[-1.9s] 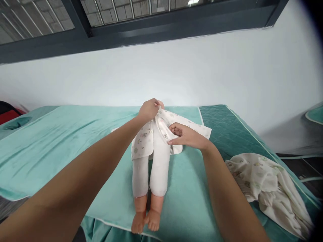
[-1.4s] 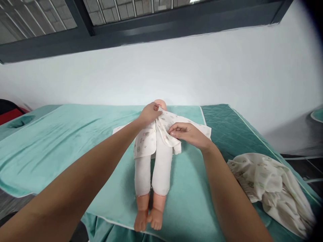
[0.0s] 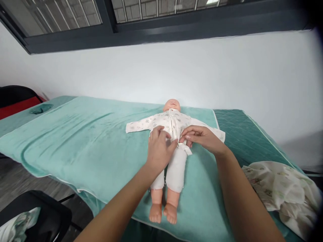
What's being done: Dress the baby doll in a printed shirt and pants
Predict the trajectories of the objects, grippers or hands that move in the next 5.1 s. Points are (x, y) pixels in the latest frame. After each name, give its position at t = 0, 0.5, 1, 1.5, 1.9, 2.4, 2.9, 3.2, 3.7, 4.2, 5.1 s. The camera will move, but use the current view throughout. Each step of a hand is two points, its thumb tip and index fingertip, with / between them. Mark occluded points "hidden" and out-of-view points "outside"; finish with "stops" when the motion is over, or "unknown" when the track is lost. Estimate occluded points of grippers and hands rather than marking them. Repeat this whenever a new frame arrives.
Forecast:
white printed baby shirt: (172, 124) (170, 131) (170, 131) (172, 132) (171, 133) (171, 133) (170, 132) (170, 133) (170, 133) (171, 134) (175, 126)
left hand: (175, 140)/(171, 138) (163, 146)/(162, 149) (147, 151)/(148, 144) (156, 156)/(154, 144) (147, 153)/(147, 151) (149, 155)/(149, 153) (149, 155)/(150, 150) (148, 156)/(149, 157) (146, 158)/(148, 155) (153, 128)/(158, 131) (141, 117)/(144, 116)
right hand: (185, 135)/(182, 135) (190, 157)/(189, 150) (192, 157)/(192, 159) (190, 156)/(191, 154) (197, 155)/(199, 153) (193, 157)/(195, 150) (194, 158)/(192, 143) (197, 159)/(190, 146) (196, 161)/(189, 150) (190, 131)/(187, 134) (205, 124)/(204, 124)

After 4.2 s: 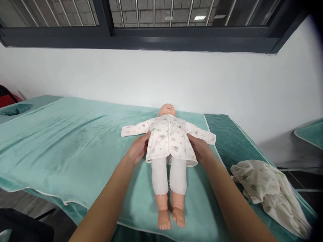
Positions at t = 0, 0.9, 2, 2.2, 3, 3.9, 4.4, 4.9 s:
white printed baby shirt: (169, 137) (172, 129) (171, 124) (172, 123) (171, 130) (167, 170) stops
white printed baby pants: (267, 190) (267, 190) (267, 190) (267, 190) (267, 190) (201, 174) (147, 145) (165, 172)
left hand: (152, 132)/(156, 135) (138, 120)/(141, 120) (157, 132)/(157, 128) (168, 144)/(169, 135) (131, 134)/(128, 134) (189, 212)/(196, 174) unknown
right hand: (186, 135)/(183, 137) (199, 128)/(198, 128) (175, 146)/(179, 137) (177, 143)/(178, 141) (219, 150)/(218, 154) (227, 167)/(224, 167) unknown

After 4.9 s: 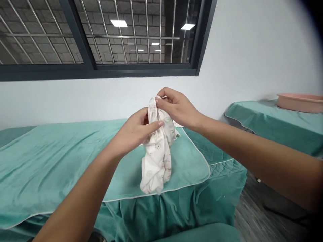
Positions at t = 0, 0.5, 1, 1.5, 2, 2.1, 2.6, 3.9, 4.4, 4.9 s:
white printed baby pants: (158, 145) (153, 150) (158, 148) (156, 152) (158, 150) (157, 153) (160, 163) (159, 151) (156, 154) (157, 154)
left hand: (161, 118)/(157, 115) (162, 135)/(161, 136) (158, 130)/(162, 131) (156, 135)/(157, 130) (156, 134)/(157, 128) (156, 133)/(158, 128) (165, 152)/(165, 152) (163, 137)/(163, 134) (157, 138)/(158, 135) (153, 133)/(152, 135)
right hand: (154, 99)/(158, 104) (160, 112)/(159, 121) (160, 125)/(157, 130) (160, 141)/(156, 144) (165, 131)/(158, 131) (162, 138)/(156, 138) (168, 147)/(166, 148) (172, 133)/(171, 135) (157, 142)/(159, 137) (157, 141)/(155, 138)

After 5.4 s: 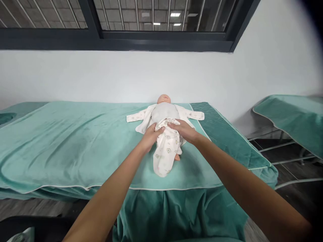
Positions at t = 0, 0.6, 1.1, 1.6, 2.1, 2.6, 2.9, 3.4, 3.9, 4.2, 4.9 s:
white printed baby pants: (167, 144) (168, 141) (165, 141) (169, 145) (172, 155) (167, 159) (168, 155) (164, 146) (165, 143) (166, 141) (167, 138)
left hand: (167, 128)/(165, 125) (170, 130)/(170, 126) (165, 127)/(165, 126) (167, 138)/(166, 135) (169, 155)/(167, 154) (160, 155)/(157, 156) (162, 157)/(161, 149) (151, 140)/(150, 136) (150, 135)/(152, 131) (149, 140)/(152, 135) (164, 124)/(162, 126)
right hand: (167, 124)/(164, 124) (168, 126)/(165, 122) (166, 133)/(162, 128) (166, 133)/(164, 132) (169, 143)/(169, 143) (163, 147)/(167, 146) (164, 141)/(163, 142) (165, 138)/(167, 139) (163, 133)/(167, 135) (174, 120)/(173, 131) (169, 116)/(169, 119)

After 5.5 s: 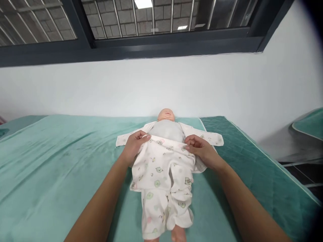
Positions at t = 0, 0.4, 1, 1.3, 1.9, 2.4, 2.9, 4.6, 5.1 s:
white printed baby pants: (164, 180) (167, 172) (167, 174) (167, 171) (168, 174) stops
left hand: (151, 136)/(147, 140) (152, 129)/(149, 133) (150, 141)/(149, 141) (149, 144)/(149, 143) (150, 148)/(150, 145) (153, 149)/(155, 145) (155, 149)/(154, 145) (154, 143)/(156, 142) (154, 144)/(156, 140)
right hand: (187, 145)/(186, 143) (181, 130)/(182, 127) (183, 141)/(183, 137) (183, 143)/(185, 143) (181, 146)/(182, 142) (181, 145)/(183, 143) (183, 145)/(183, 143) (177, 146)/(175, 138) (177, 147)/(176, 140)

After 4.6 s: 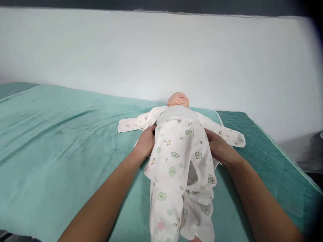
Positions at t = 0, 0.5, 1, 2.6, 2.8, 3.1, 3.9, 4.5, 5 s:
left hand: (163, 135)/(165, 132) (163, 135)/(165, 131) (163, 133)/(165, 130) (162, 139)/(165, 130) (161, 139)/(163, 132) (163, 143)/(163, 133) (165, 135)/(166, 131) stops
right hand: (194, 143)/(189, 132) (194, 144)/(191, 134) (195, 143)/(190, 133) (198, 139)/(202, 138) (198, 138)/(200, 137) (197, 142)/(195, 136) (196, 140)/(191, 135) (195, 137)/(193, 134) (197, 141)/(191, 137)

